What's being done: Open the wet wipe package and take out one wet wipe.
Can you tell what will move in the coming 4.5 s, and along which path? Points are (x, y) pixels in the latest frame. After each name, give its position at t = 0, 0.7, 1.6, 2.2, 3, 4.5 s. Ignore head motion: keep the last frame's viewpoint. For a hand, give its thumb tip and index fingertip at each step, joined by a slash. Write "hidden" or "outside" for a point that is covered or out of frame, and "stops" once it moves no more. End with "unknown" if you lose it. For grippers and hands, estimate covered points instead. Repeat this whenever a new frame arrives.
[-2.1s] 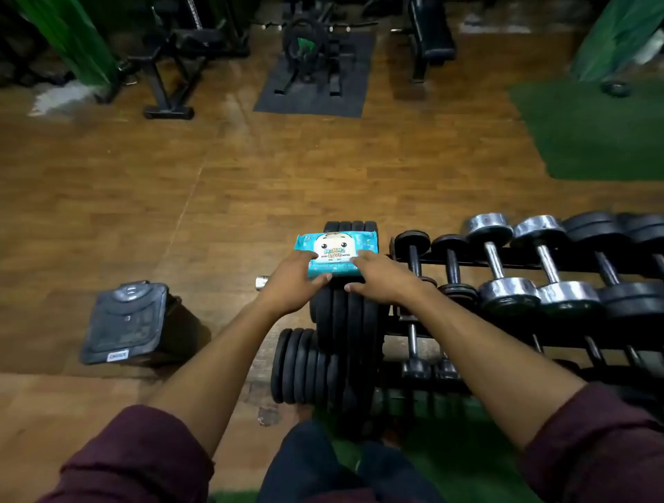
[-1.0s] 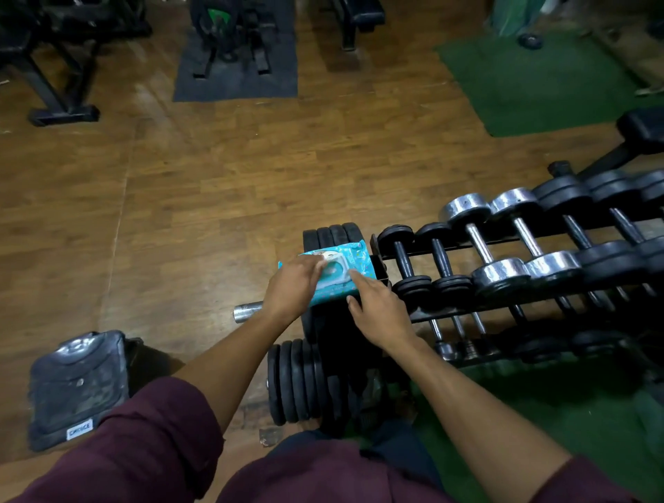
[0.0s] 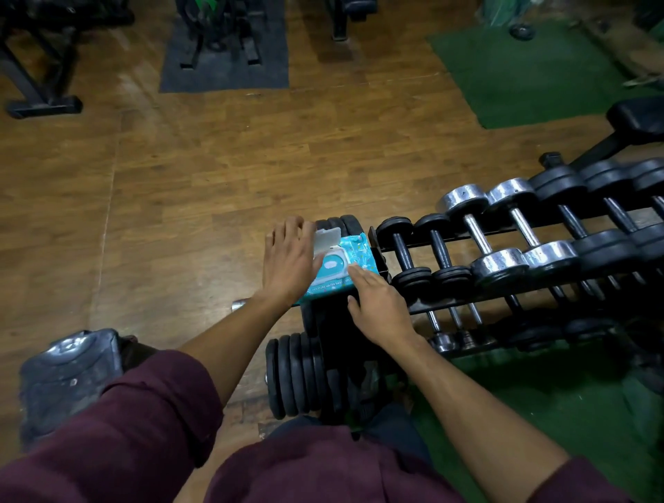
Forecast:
left hand: (320, 257)/(309, 233) (300, 250)/(301, 244) (322, 265)/(323, 271) (326, 261)/(326, 254) (323, 265)/(325, 270) (328, 210)/(333, 212)
right hand: (352, 297)/(352, 264) (352, 296)/(353, 265) (350, 288)/(347, 257) (355, 277)/(344, 250) (348, 273)/(339, 249) (345, 268)/(353, 245)

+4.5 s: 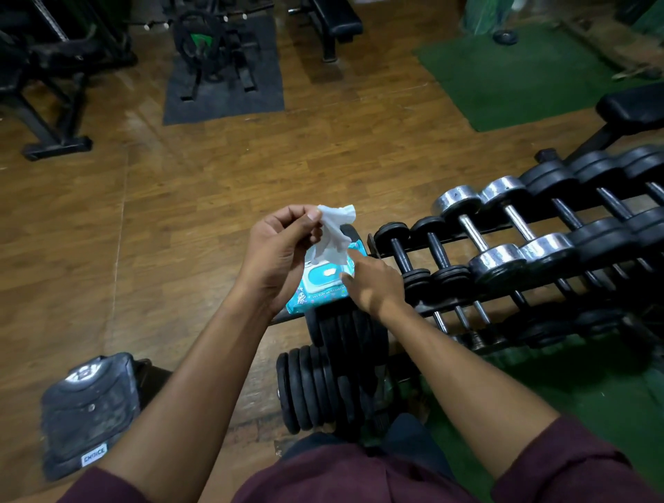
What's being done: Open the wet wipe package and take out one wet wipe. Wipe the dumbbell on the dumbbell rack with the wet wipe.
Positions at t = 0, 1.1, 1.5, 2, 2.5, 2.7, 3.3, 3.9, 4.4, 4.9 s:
white wet wipe: (332, 230) (477, 290) (496, 331) (486, 286) (463, 243) (441, 249) (401, 269) (394, 249) (398, 240) (406, 248)
left hand: (318, 218)/(322, 218) (476, 300)/(469, 289) (491, 333)/(488, 330) (483, 307)/(478, 301) (483, 272)/(459, 274) (460, 273)/(434, 277) (420, 271)/(389, 281) (419, 270)/(386, 283) (420, 270)/(395, 285) (421, 270)/(396, 285)
right hand: (344, 273)/(350, 251) (480, 287)/(475, 285) (500, 340)/(490, 322) (492, 287)/(484, 280) (467, 236)/(465, 240) (446, 241)/(441, 246) (416, 268)/(409, 273) (404, 247)/(396, 250) (410, 244)/(409, 247) (411, 247)/(407, 251)

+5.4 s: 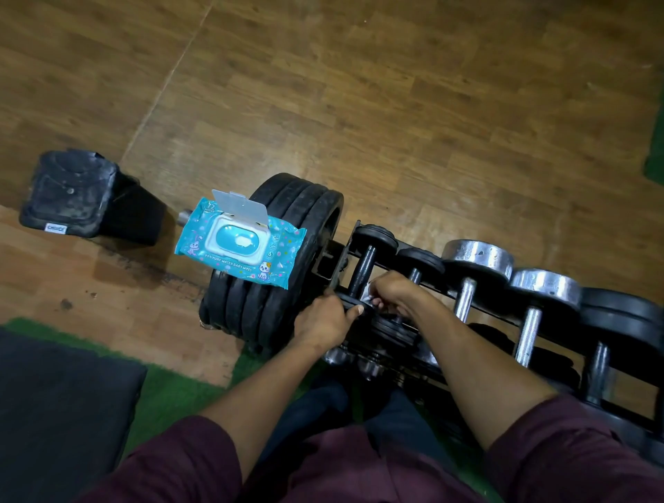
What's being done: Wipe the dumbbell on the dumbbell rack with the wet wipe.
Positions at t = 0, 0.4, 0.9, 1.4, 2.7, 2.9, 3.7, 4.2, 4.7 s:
white wet wipe: (369, 261) (362, 254) (354, 245) hidden hidden hidden (389, 261) (398, 314) (396, 311)
left hand: (360, 306)/(330, 301) (360, 306)/(329, 299) (359, 305)/(328, 297) (360, 305)/(330, 301) (360, 306)/(329, 298) (360, 306)/(329, 297) (361, 312)/(346, 291) (400, 338)/(389, 313) (396, 337)/(385, 314)
right hand: (380, 292)/(370, 297) (375, 295)/(372, 295) (377, 245)/(368, 250) (364, 258)/(362, 265) (372, 293)/(358, 290) (380, 284)/(367, 295) (393, 266)/(389, 256) (412, 325)/(388, 314) (409, 318)/(386, 308)

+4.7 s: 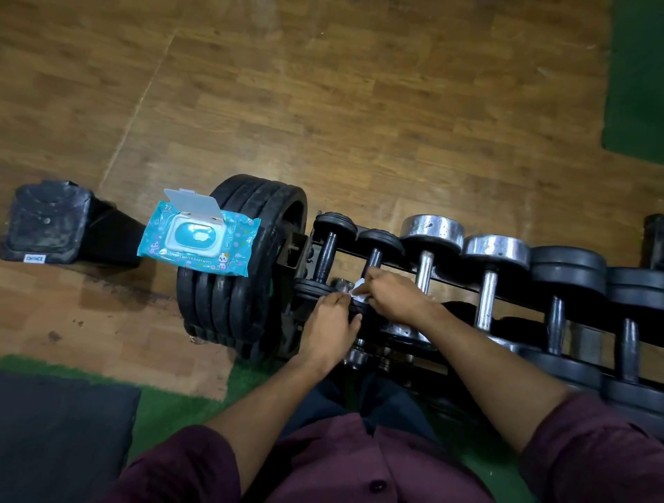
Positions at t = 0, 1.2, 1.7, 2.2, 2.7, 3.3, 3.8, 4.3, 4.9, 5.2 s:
white wet wipe: (359, 289) (385, 266) (378, 287) (376, 294) (373, 271) hidden hidden (390, 298) (416, 301) (416, 283)
left hand: (359, 312)/(348, 293) (351, 306)/(347, 293) (351, 307)/(348, 292) (351, 308)/(347, 293) (351, 307)/(347, 292) (350, 312)/(345, 291) (349, 317)/(345, 294) (361, 313)/(346, 292) (427, 329)/(395, 306) (437, 326)/(388, 295)
right hand: (371, 293)/(349, 288) (385, 270)/(379, 263) (382, 285)/(377, 288) (382, 295)/(383, 294) (379, 265)/(379, 260) (364, 270)/(360, 275) (360, 290)/(361, 295) (405, 288)/(392, 300) (441, 308)/(418, 309) (428, 291)/(410, 287)

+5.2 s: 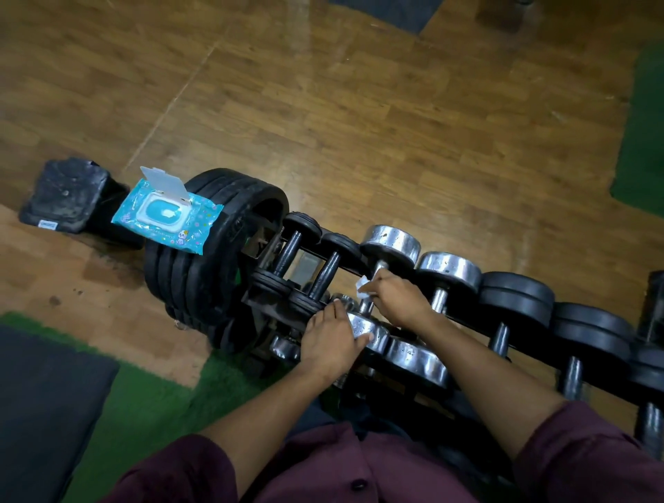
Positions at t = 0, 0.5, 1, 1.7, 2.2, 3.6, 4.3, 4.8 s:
white wet wipe: (363, 287) (365, 287) (377, 271) (379, 299) (377, 307) (384, 296) hidden hidden
right hand: (372, 296)/(358, 290) (371, 301)/(359, 290) (387, 287)/(377, 270) (385, 304)/(377, 312) (383, 317)/(373, 317) (381, 297)/(372, 297) (373, 269)/(371, 271) (358, 287)/(366, 299)

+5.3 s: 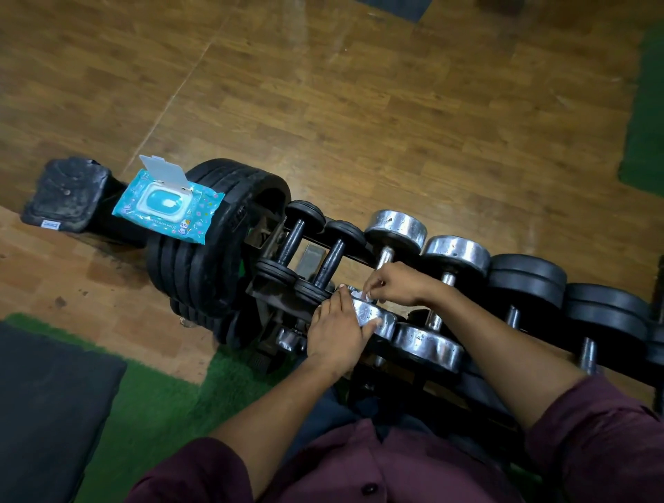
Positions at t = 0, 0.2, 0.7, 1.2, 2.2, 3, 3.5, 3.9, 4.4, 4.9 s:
white wet wipe: hidden hidden (393, 301) (436, 322) (432, 320) (439, 290) (435, 297) (446, 288) (457, 288) (452, 287)
left hand: (378, 316)/(340, 282) (378, 316)/(340, 282) (378, 318)/(344, 285) (433, 357)/(421, 317) (431, 349)/(418, 311) (421, 353)/(418, 312) (419, 353)/(418, 313) (431, 351)/(417, 312) (437, 346)/(416, 312) (439, 345)/(417, 310)
right hand: (370, 295)/(366, 300) (377, 302)/(369, 302) (403, 305)/(396, 308) (446, 328)/(429, 318) (438, 325)/(427, 317) (447, 298)/(433, 289) (445, 302)/(431, 291) (459, 300)/(442, 279) (460, 302)/(458, 279) (453, 298)/(449, 282)

